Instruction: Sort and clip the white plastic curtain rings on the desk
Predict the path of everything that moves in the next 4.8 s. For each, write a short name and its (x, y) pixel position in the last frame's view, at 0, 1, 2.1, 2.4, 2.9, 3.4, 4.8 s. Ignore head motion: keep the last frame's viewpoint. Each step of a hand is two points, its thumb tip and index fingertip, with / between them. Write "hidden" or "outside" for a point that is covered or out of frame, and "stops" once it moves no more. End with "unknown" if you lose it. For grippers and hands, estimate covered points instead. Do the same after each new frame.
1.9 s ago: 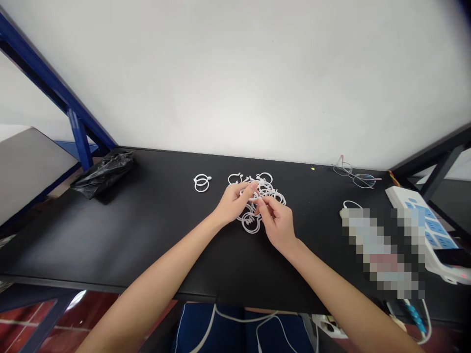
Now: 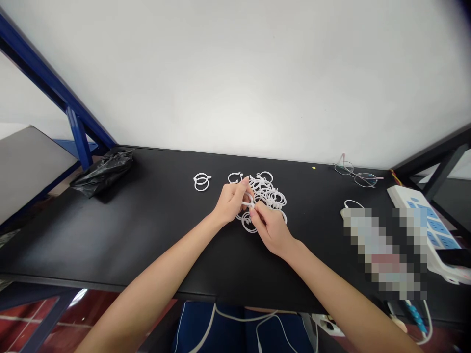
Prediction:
white plastic curtain ring: (248, 199) (244, 199) (199, 177) (199, 176) (201, 176) stops
white plastic curtain ring: hidden hidden (238, 191) (238, 191) (238, 191) (237, 191) (256, 196)
left hand: (249, 177)/(252, 201) (245, 179)/(246, 201) (199, 170)/(203, 173) (201, 171)/(202, 172) (222, 176)/(226, 171) (232, 185)/(234, 184) (255, 192)/(258, 191)
right hand: (251, 211)/(258, 221) (249, 212)/(257, 223) (284, 192)/(287, 207) (285, 191)/(288, 206) (283, 191)/(286, 206) (281, 191)/(285, 206) (265, 198)/(261, 184)

